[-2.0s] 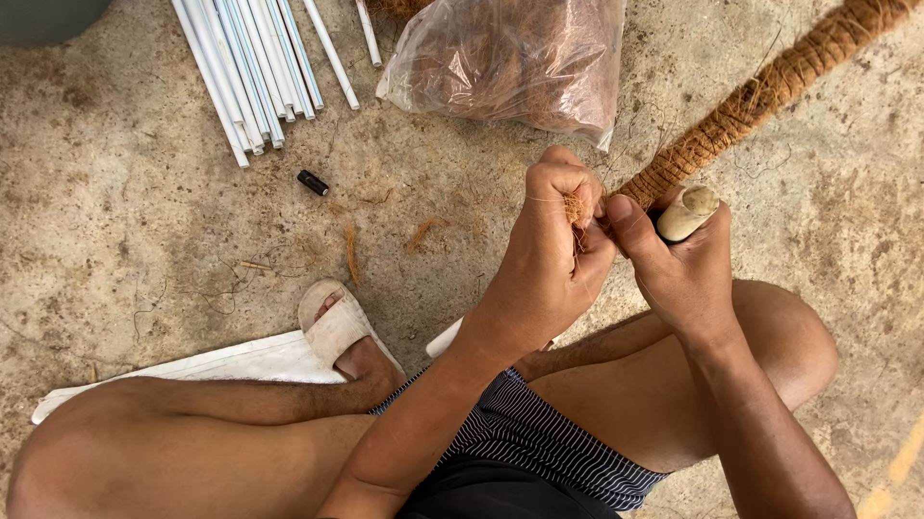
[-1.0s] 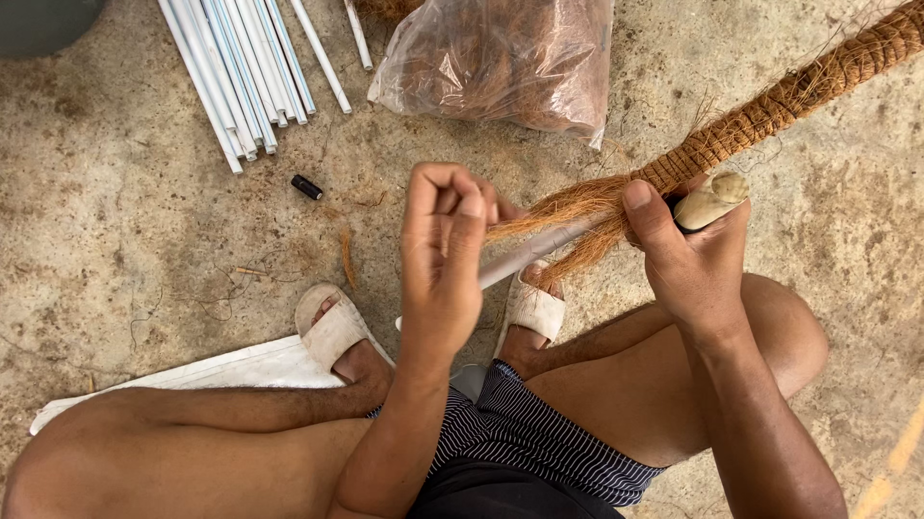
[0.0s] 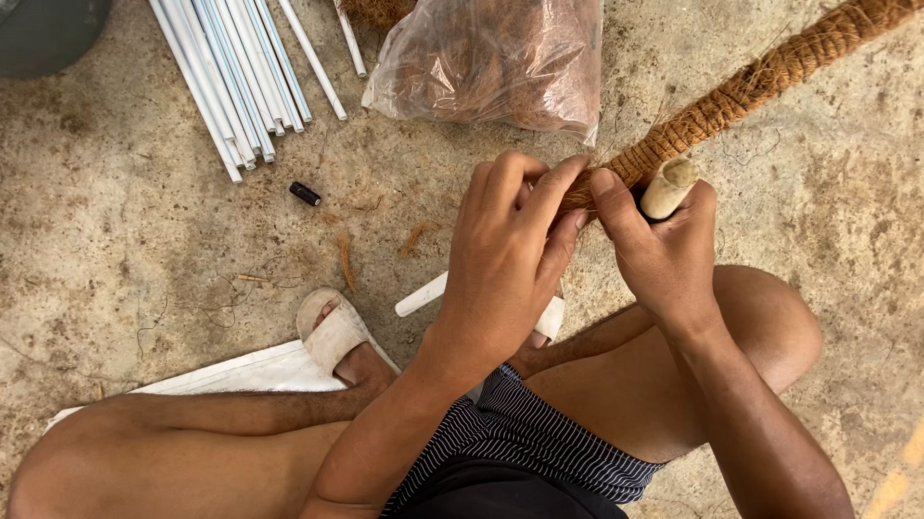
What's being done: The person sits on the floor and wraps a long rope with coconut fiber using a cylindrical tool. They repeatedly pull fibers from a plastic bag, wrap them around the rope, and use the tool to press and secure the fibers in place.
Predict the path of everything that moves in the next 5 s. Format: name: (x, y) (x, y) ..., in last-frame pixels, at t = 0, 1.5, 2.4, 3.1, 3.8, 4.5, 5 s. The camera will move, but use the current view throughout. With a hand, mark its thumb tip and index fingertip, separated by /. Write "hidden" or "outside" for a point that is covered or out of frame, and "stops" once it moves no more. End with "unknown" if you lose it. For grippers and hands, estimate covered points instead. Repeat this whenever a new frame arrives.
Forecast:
white pole wrapped in coconut fiber: (653, 151) (628, 142) (616, 142) (616, 142) (609, 134) (605, 173) (648, 369)
cream tube spool of black thread: (664, 193) (651, 174) (645, 174) (643, 168) (637, 152) (571, 276) (588, 353)
left hand: (592, 221)/(579, 158) (586, 190)/(568, 163) (572, 190)/(557, 177) (564, 180)/(564, 179) (571, 178)/(559, 138) (524, 214)/(515, 209) (523, 397)/(501, 369)
right hand: (599, 179)/(606, 221) (588, 166)/(590, 208) (588, 168)/(583, 205) (577, 164)/(589, 208) (582, 143)/(576, 179) (586, 215)/(558, 221) (623, 399)/(551, 345)

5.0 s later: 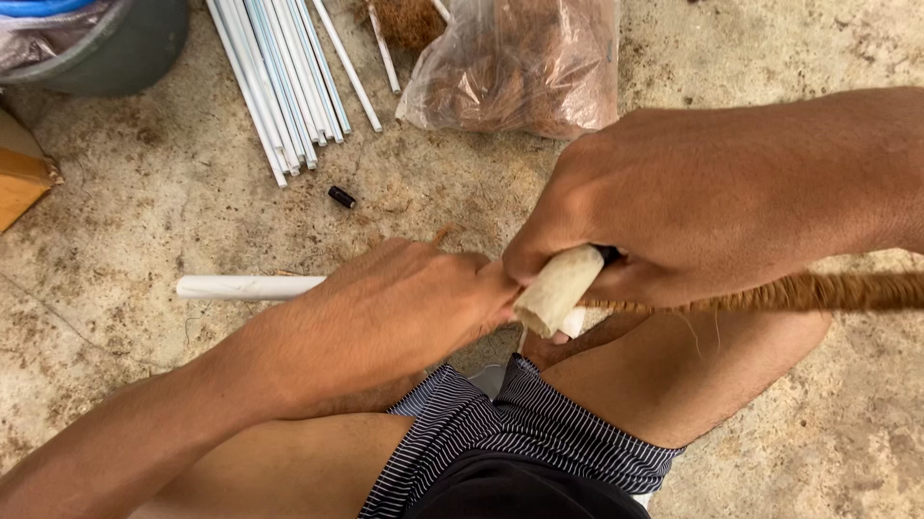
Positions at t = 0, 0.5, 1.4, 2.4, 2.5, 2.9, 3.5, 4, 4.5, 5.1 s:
white pole wrapped in coconut fiber: (621, 303) (596, 319) (428, 41) (382, 76) (408, 89) (463, 189) (549, 265) (462, 212) (556, 301) (364, 49)
cream tube spool of black thread: (563, 285) (556, 275) (476, 57) (464, 202) (465, 228) (486, 254) (486, 201) (526, 272) (469, 237) (427, 47)
left hand: (505, 326)/(492, 314) (489, 360)/(465, 337) (366, 137)/(393, 154) (353, 152)/(367, 203) (369, 163)/(382, 210) (429, 224)/(412, 238) (450, 311)/(426, 310) (414, 251)/(414, 273) (443, 333)/(436, 329) (333, 133)/(385, 176)
right hand: (593, 321)/(533, 284) (577, 319)/(516, 301) (429, 82)/(423, 117) (451, 185)/(430, 193) (448, 210)/(433, 210) (522, 184)/(478, 212) (496, 256)/(459, 254) (572, 304)/(495, 268) (482, 281)/(468, 285) (371, 78)/(405, 103)

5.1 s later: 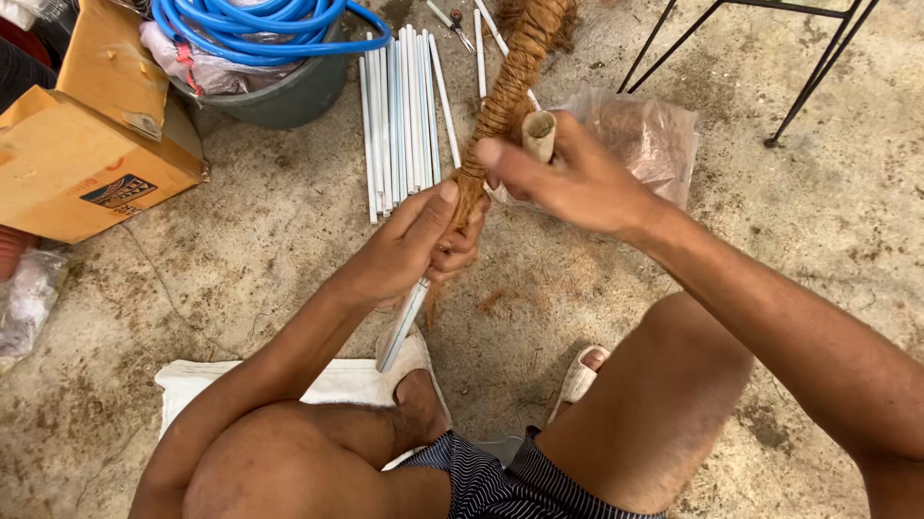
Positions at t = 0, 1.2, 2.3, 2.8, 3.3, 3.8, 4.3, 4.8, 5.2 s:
white pole wrapped in coconut fiber: (489, 133) (580, 160) (562, 155) (556, 156) (560, 154) (564, 156) (558, 160) (556, 156) (545, 164)
cream tube spool of black thread: (539, 140) (609, 169) (594, 150) (582, 154) (589, 151) (594, 152) (596, 147) (577, 156) (567, 168)
left hand: (449, 189)/(477, 231) (521, 199)/(527, 187) (535, 200)/(511, 162) (531, 196)/(509, 183) (516, 188)/(521, 179) (527, 220)/(538, 195) (527, 210)/(531, 180) (518, 188)/(507, 190) (517, 200)/(510, 201)
right hand: (490, 155)/(509, 177) (546, 178)/(574, 204) (547, 146)/(561, 191) (539, 152)/(549, 197) (544, 149)/(556, 194) (548, 147)/(561, 189) (550, 141)/(559, 188) (534, 155)/(545, 197) (529, 165)/(540, 195)

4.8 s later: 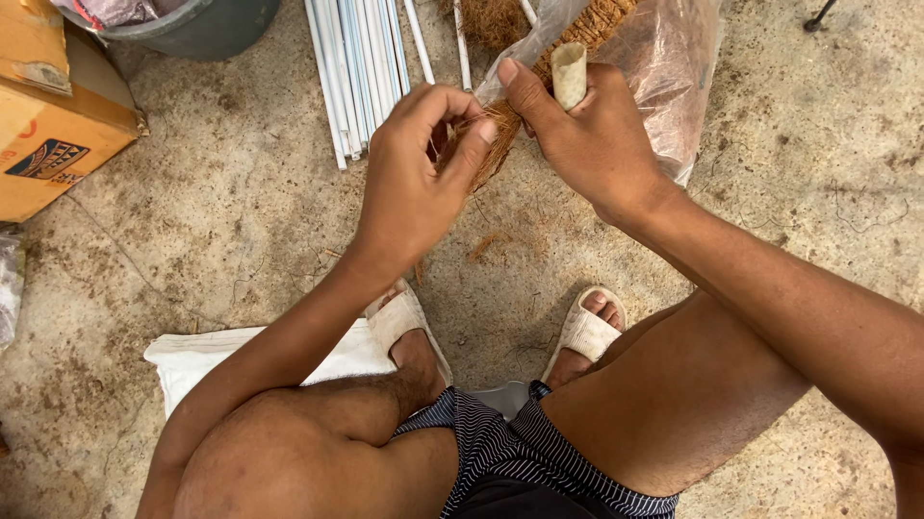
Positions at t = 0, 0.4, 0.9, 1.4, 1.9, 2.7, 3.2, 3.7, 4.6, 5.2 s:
white pole wrapped in coconut fiber: (540, 78) (529, 89) (525, 92) (524, 94) (525, 96) (522, 98) (520, 100) (523, 96) (529, 89) (524, 95)
cream tube spool of black thread: (569, 76) (558, 92) (553, 94) (554, 96) (553, 101) (550, 103) (547, 107) (548, 101) (558, 94) (548, 100)
left hand: (493, 127)/(480, 129) (496, 140)/(489, 141) (494, 135)/(481, 117) (491, 131)/(480, 118) (500, 137)/(480, 119) (493, 143)/(478, 130) (489, 145)/(477, 134) (485, 124)/(472, 110) (491, 129)/(478, 103) (486, 139)/(481, 117)
right hand: (512, 79)/(530, 135) (507, 92)/(526, 130) (503, 93)/(521, 128) (505, 94)/(526, 131) (505, 99)/(532, 136) (502, 103)/(524, 136) (500, 107)/(519, 141) (500, 105)/(526, 146) (506, 91)/(530, 136) (500, 96)/(528, 135)

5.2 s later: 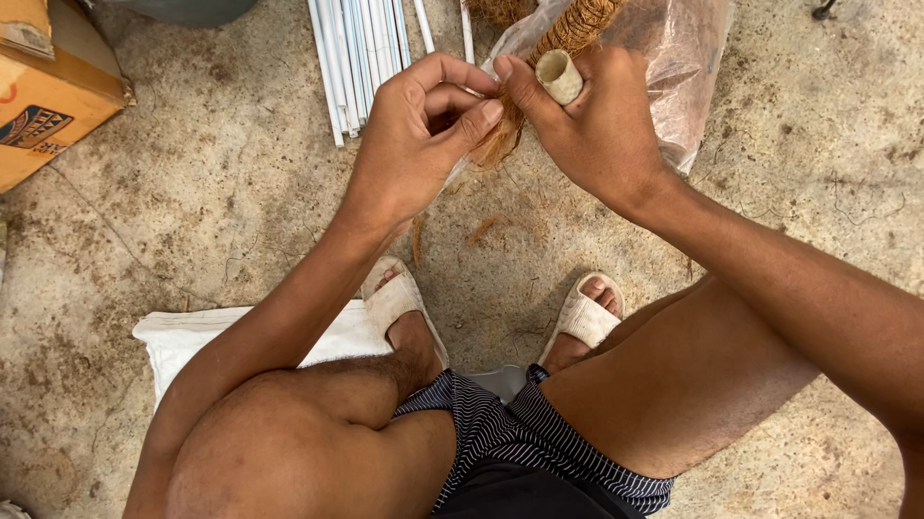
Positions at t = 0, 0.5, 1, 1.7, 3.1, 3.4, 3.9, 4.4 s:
white pole wrapped in coconut fiber: (534, 72) (536, 72) (532, 77) (538, 80) (551, 76) stops
cream tube spool of black thread: (560, 78) (564, 79) (561, 86) (578, 73) (598, 58) stops
left hand: (494, 119)/(488, 95) (501, 110)/(480, 62) (507, 123)/(482, 81) (504, 138)/(476, 99) (515, 157)/(506, 121) (502, 159)/(509, 114) (505, 163)/(524, 113) (509, 161)/(511, 123)
right hand: (509, 73)/(537, 115) (511, 77)/(545, 123) (509, 72)/(527, 110) (519, 68)/(546, 115) (540, 55)/(543, 92) (536, 58)/(544, 90) (543, 61)/(551, 98) (540, 53)/(543, 83)

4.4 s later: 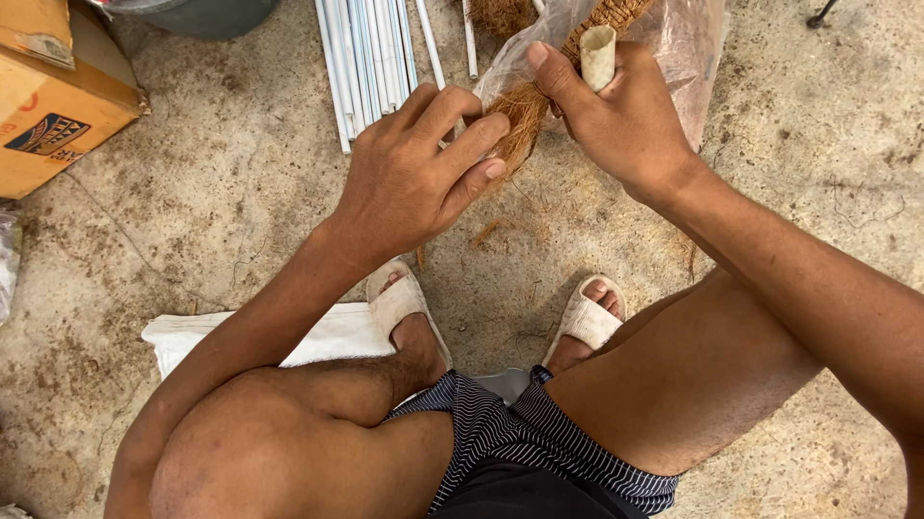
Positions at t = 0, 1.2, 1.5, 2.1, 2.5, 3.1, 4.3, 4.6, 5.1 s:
white pole wrapped in coconut fiber: (549, 84) (528, 84) (528, 88) (538, 76) (541, 81) (547, 82) (549, 83) (551, 87) (549, 92)
cream tube spool of black thread: (598, 61) (555, 93) (557, 96) (568, 81) (574, 80) (585, 70) (596, 61) stops
left hand: (507, 160)/(508, 123) (498, 127)/(488, 124) (497, 142)/(492, 118) (501, 127)/(499, 105) (508, 132)/(505, 119) (511, 148)/(516, 106) (502, 155)/(514, 111) (503, 155)/(510, 121) (501, 167)/(517, 126)
right hand: (535, 56)/(540, 85) (507, 87)/(542, 128) (510, 88)/(535, 123) (519, 79)/(547, 127) (524, 80)/(541, 119) (529, 73)/(550, 119) (537, 66)/(555, 114) (540, 72)/(558, 111) (538, 75)/(556, 116)

